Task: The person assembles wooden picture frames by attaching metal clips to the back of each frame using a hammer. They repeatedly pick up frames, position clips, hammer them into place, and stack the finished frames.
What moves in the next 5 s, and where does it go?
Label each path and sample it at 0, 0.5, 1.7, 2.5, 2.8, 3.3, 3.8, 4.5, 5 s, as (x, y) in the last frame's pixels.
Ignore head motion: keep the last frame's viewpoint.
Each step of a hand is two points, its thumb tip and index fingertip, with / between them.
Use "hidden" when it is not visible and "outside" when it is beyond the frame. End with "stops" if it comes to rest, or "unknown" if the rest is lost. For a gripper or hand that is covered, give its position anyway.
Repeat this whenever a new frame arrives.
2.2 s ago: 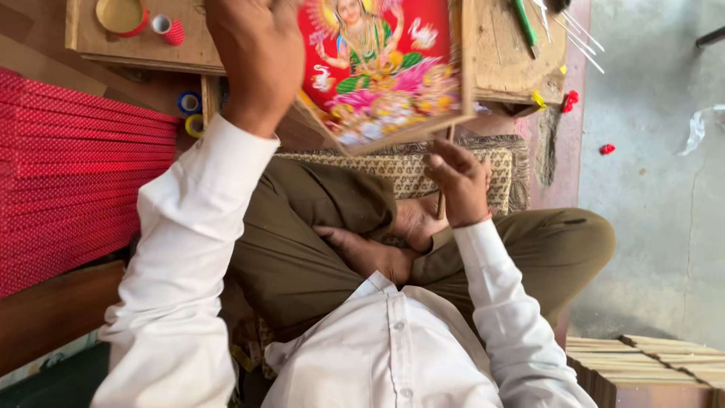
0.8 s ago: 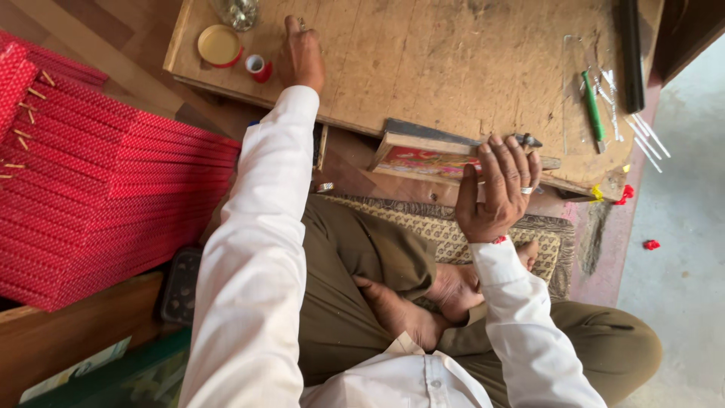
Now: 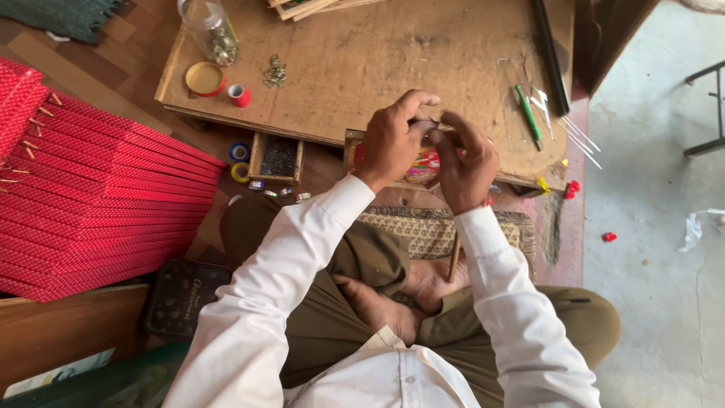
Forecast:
wooden frame with red goddess picture: (417, 159) (419, 161) (412, 156) (418, 150) (419, 150) (415, 149) (413, 149) (410, 145) (412, 154)
small metal hanger clip: (437, 122) (446, 118) hidden hidden hidden (424, 104) (422, 108) hidden hidden
left hand: (429, 122)/(434, 102) (406, 145)/(413, 135) (412, 137)/(409, 138) (409, 130)/(411, 125) (410, 130)/(411, 124) (406, 118)/(410, 112) (407, 117)/(410, 116) (405, 108)/(415, 93) (408, 114)/(414, 94)
right hand: (435, 136)/(446, 119) (454, 127)/(451, 116) (442, 130)/(429, 130) (439, 115)/(431, 114) (439, 120)/(432, 119) (436, 101)/(428, 101) (434, 106)/(424, 107) (489, 171)/(493, 163) (461, 125)/(460, 111)

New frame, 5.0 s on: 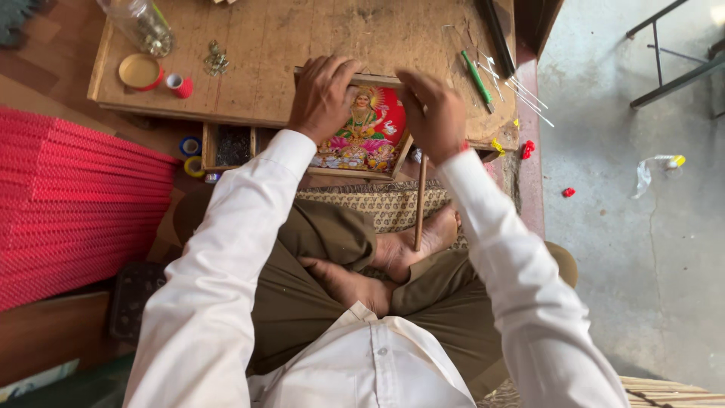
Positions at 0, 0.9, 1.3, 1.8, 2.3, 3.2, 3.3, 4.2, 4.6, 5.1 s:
wooden frame with red goddess picture: (362, 127) (361, 122) (360, 124) (364, 123) (359, 71) (347, 72) (348, 81) stops
small wooden-handled hammer: (423, 181) (423, 181) (423, 181) (423, 181) (424, 168) (422, 161) (420, 159) (420, 162) (421, 162) (419, 170)
small metal hanger clip: hidden (370, 72) (371, 74) hidden hidden (358, 125) stops
left hand: (353, 87)/(355, 65) (356, 83)/(357, 79) (357, 84)/(358, 79) (359, 83)/(361, 71) (336, 3)/outside (335, 131)/(341, 131) (311, 129)/(312, 130) (235, 159)/(238, 157) (269, 123)/(273, 122) (348, 121)/(350, 120)
right hand: (403, 91)/(400, 77) (380, 67)/(371, 66) (383, 70)/(372, 69) (445, 70)/(445, 57) (409, 208)/(424, 183) (410, 207)/(425, 181) (410, 205)/(424, 180) (409, 205)/(424, 181) (412, 207)/(425, 181) (415, 213)/(426, 187)

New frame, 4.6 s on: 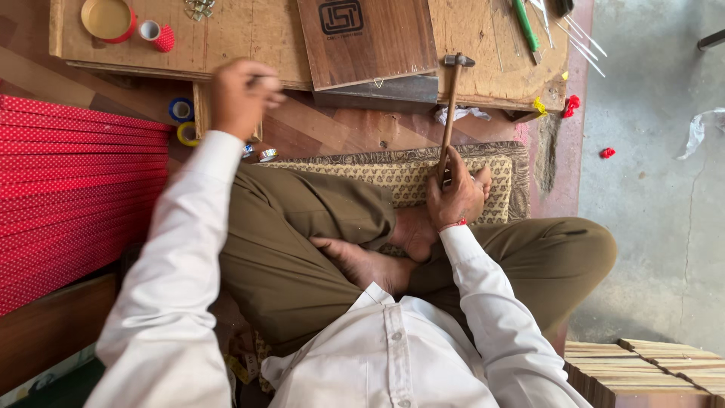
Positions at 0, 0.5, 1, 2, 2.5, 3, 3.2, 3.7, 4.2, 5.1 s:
wooden frame with red goddess picture: (366, 27) (360, 23) (362, 29) (364, 35) (364, 35) (363, 31) (368, 43) (361, 26) outside outside
small wooden-handled hammer: (449, 125) (445, 133) (446, 138) (415, 129) (431, 109) (408, 127) (445, 110) (413, 125) (457, 126) (447, 132)
left hand: (269, 76)/(273, 75) (362, 71)/(365, 70) (360, 70)/(363, 70) (365, 75)/(366, 76) (354, 70)/(353, 67) (353, 66)/(353, 67) (355, 63)/(355, 67) (355, 63)/(356, 63) (372, 88)/(372, 84) (253, 4)/(258, 6)
right hand: (434, 174)/(451, 146) (437, 182)/(451, 152) (439, 178)/(436, 172) (427, 182)/(437, 174) (438, 181)/(447, 165) (436, 173)/(439, 164) (443, 177)/(449, 170) (435, 175)/(441, 170) (446, 168)/(440, 171) (418, 103)/(411, 84)

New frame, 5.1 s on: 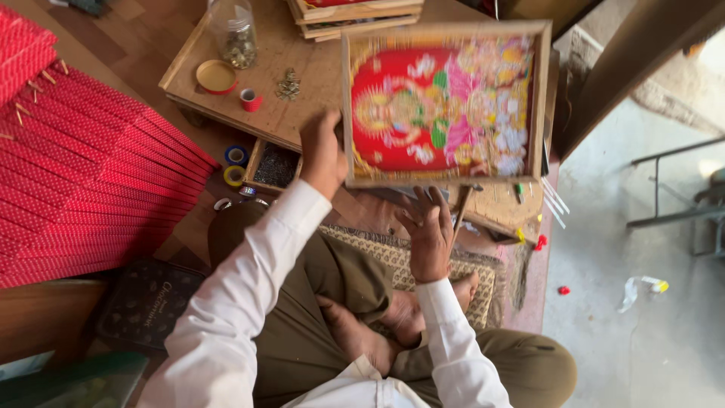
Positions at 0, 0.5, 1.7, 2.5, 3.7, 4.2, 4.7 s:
wooden frame with red goddess picture: (444, 105) outside hidden hidden hidden hidden hidden
wooden frame with blue deity picture: hidden hidden outside outside (494, 152) (444, 173) (396, 194)
left hand: (333, 108)/(336, 110) (343, 128)/(351, 140) (338, 207)/(337, 209) (333, 214)/(332, 215) (402, 141)/(392, 126) unknown
right hand: (438, 210)/(432, 194) (407, 26)/(413, 34) outside outside (516, 241)/(526, 231) (465, 200)/(485, 183) (417, 194)/(427, 172)

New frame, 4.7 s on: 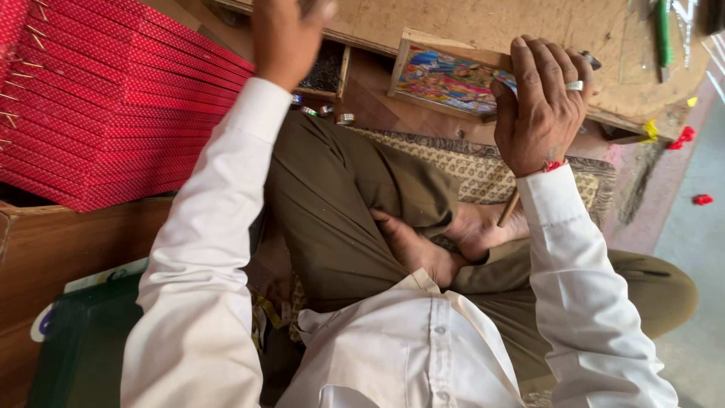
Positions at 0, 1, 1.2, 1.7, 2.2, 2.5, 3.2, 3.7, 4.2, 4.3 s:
wooden frame with blue deity picture: (470, 85) (474, 70) (472, 71) (466, 71) (491, 77) (496, 78) (492, 70) (491, 68) (488, 65) (492, 61)
small metal hanger clip: hidden hidden hidden hidden outside outside (527, 16) hidden hidden hidden
left hand: (335, 9)/outside outside outside outside outside (494, 53)/(503, 26) (489, 39)/(490, 35) (488, 43)/(488, 41) (495, 23)/(494, 21) (496, 14)/(492, 12)
right hand: (504, 83)/(522, 46) (486, 69)/(519, 41) (484, 67)/(517, 36) (489, 64)/(517, 26) (541, 10)/outside outside (538, 23)/(538, 9) (533, 23)/(533, 21) (531, 5)/(524, 13) outside

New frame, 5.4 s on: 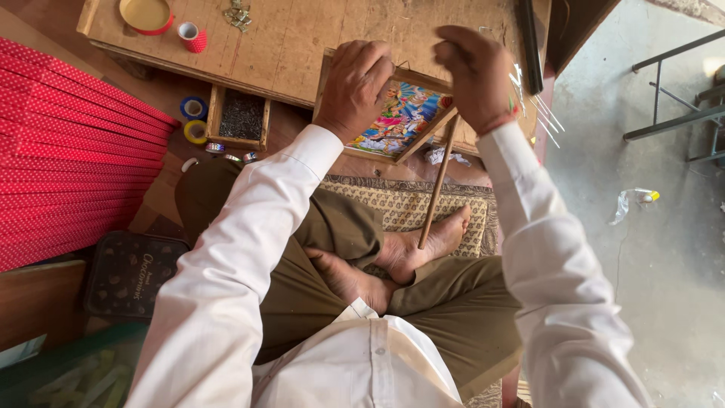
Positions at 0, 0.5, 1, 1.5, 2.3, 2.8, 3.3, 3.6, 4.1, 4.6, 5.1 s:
wooden frame with blue deity picture: (391, 111) (387, 98) outside (383, 63) (382, 73) (382, 73) (383, 59) (382, 74) stops
small wooden-handled hammer: (439, 181) (440, 169) (438, 168) (442, 166) (442, 166) (442, 166) (442, 166) (440, 168) (427, 172) (434, 170) (436, 168)
small metal hanger clip: (404, 65) (404, 65) (404, 65) (404, 65) (394, 113) (392, 118) (391, 119) stops
left hand: (383, 77)/(387, 72) (393, 38)/(394, 29) (389, 24)/(399, 23) (367, 121)/(374, 112) (364, 121)/(370, 112) (361, 118)/(371, 112) (358, 115)/(367, 108) (251, 113)/(250, 107) (237, 127)/(233, 120) (227, 110)/(222, 106) (245, 94)/(250, 98)
right hand: (447, 55)/(444, 40) (420, 204)/(440, 182) (420, 202)/(437, 181) (398, 143)/(396, 138) (388, 125)/(384, 128) (387, 122)/(382, 124) (392, 125)/(391, 126) (422, 199)/(444, 184) (408, 210)/(422, 191) (414, 204)/(427, 188) (417, 202)/(428, 189)

